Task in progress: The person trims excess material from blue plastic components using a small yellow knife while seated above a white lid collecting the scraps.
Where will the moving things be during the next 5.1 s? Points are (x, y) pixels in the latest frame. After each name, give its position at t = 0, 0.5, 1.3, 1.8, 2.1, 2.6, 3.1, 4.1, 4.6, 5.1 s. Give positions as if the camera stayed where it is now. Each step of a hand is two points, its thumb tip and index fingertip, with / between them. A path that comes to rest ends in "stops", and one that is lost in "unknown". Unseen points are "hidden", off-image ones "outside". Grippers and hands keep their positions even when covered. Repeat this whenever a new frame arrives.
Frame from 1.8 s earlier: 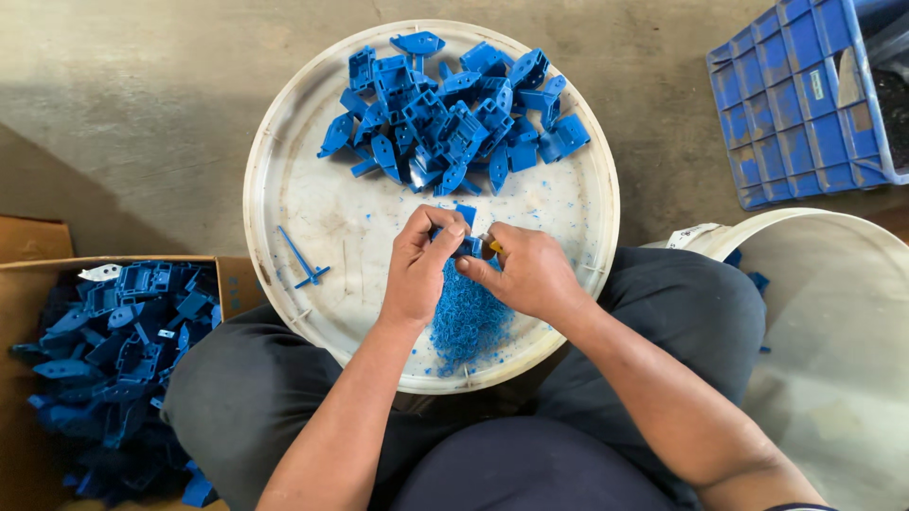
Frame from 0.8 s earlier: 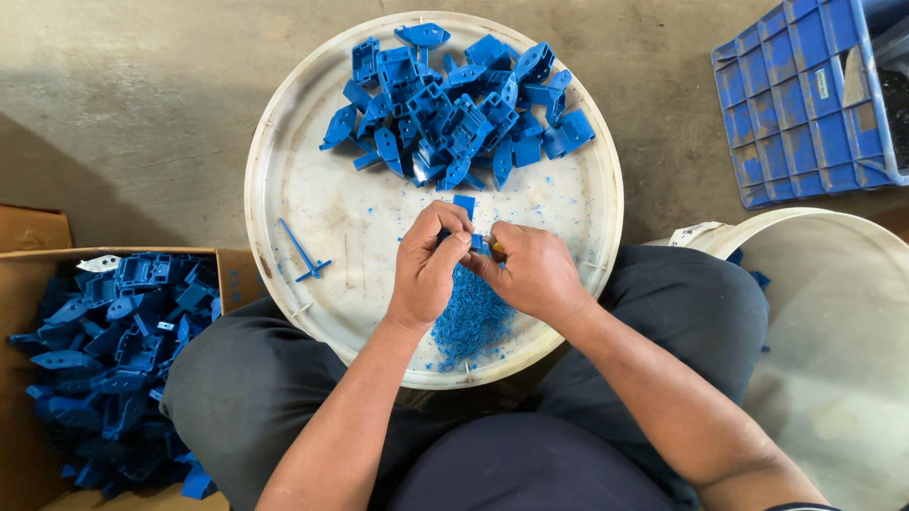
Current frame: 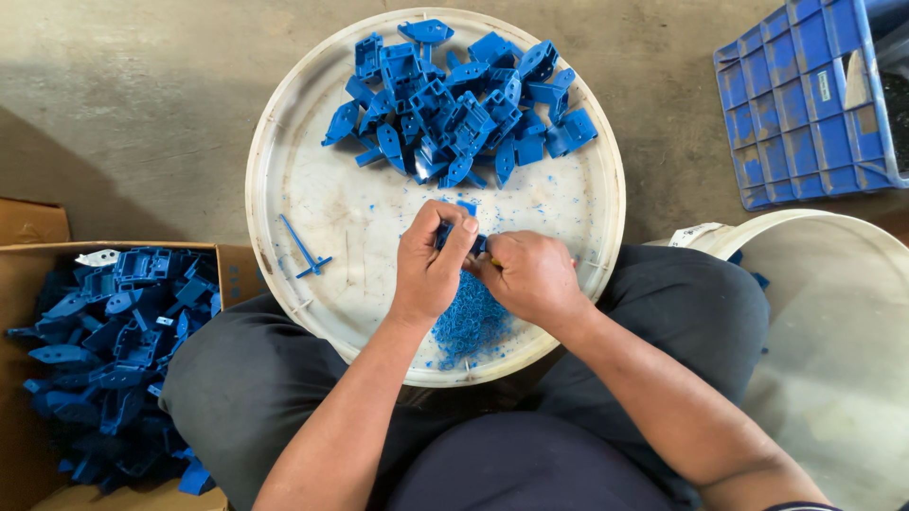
blue plastic component: (463, 233) (450, 247) (456, 251) stops
small yellow knife: hidden hidden hidden (517, 246) (509, 246) (497, 245) (495, 244) (481, 258) (482, 252) (479, 261)
left hand: (470, 221)/(464, 231) (437, 200)/(438, 232) (452, 204)/(443, 236) (452, 206)/(443, 239) (447, 200)/(444, 234) (463, 206)/(450, 235) stops
right hand: (469, 258)/(500, 267) (479, 257)/(474, 255) (471, 262)/(473, 257) (467, 264)/(473, 242) (497, 231)/(485, 217) (463, 287)/(485, 238) (459, 297)/(484, 240) (447, 299)/(488, 263) (448, 302)/(487, 262) (445, 296)/(491, 273)

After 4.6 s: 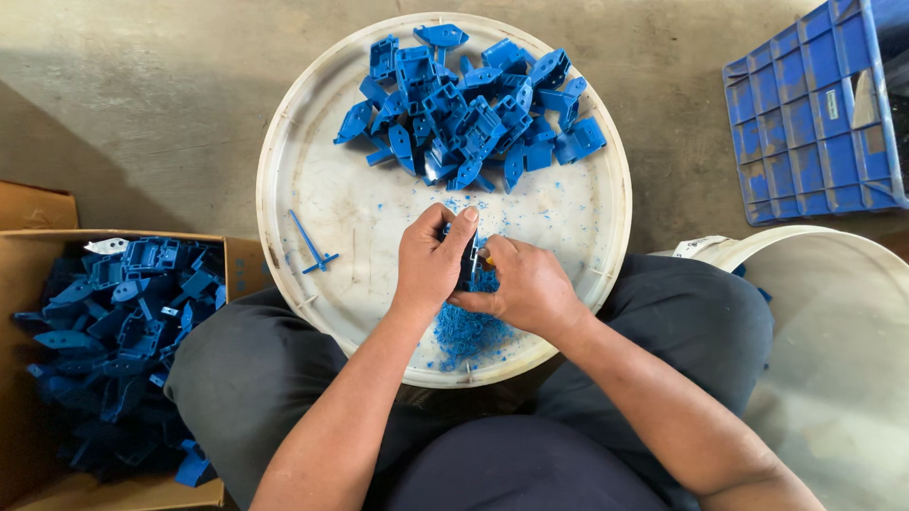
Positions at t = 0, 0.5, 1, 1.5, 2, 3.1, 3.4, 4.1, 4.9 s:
blue plastic component: (466, 257) (465, 255) (463, 255) (462, 253) (461, 251) (461, 234) (458, 241) (460, 249) (469, 248)
small yellow knife: (487, 255) (484, 264) (482, 266) (485, 264) (509, 269) (494, 259) (499, 247) (522, 254) (493, 280)
left hand: (473, 213)/(459, 244) (471, 212)/(455, 242) (466, 208)/(453, 240) (464, 207)/(450, 240) (461, 203)/(452, 238) (426, 202)/(444, 220) (443, 202)/(438, 222) (450, 207)/(442, 229) (459, 204)/(453, 224)
right hand: (452, 304)/(492, 265) (450, 298)/(496, 276) (451, 296)/(492, 274) (452, 293)/(491, 269) (452, 294)/(494, 277) (462, 261)/(493, 273) (465, 279)/(491, 250) (460, 287)/(493, 259) (470, 299)/(497, 290)

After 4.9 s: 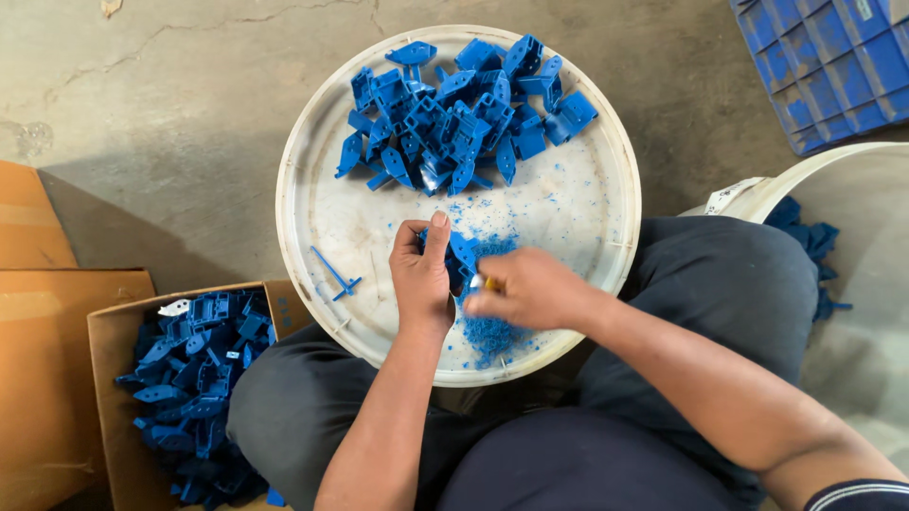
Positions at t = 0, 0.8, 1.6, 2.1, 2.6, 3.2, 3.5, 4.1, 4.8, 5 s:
small yellow knife: (491, 284) (505, 250) (506, 265) (502, 270) (512, 257) (507, 269) (505, 274) (500, 287) (509, 260) (505, 268)
left hand: (438, 219)/(440, 238) (459, 230)/(461, 247) (458, 229)/(458, 252) (450, 229)/(452, 247) (454, 231)/(455, 248) (457, 232)/(456, 252) (445, 230)/(447, 247) (428, 226)/(434, 242) (442, 234)/(442, 227) (427, 228)/(442, 245)
right hand: (470, 307)/(499, 292) (483, 251)/(500, 254) (480, 273)/(497, 260) (480, 278)/(499, 270) (489, 263)/(506, 256) (479, 270)/(498, 263) (481, 276)/(493, 282) (482, 318)/(466, 262) (487, 277)/(482, 243) (478, 300)/(481, 253)

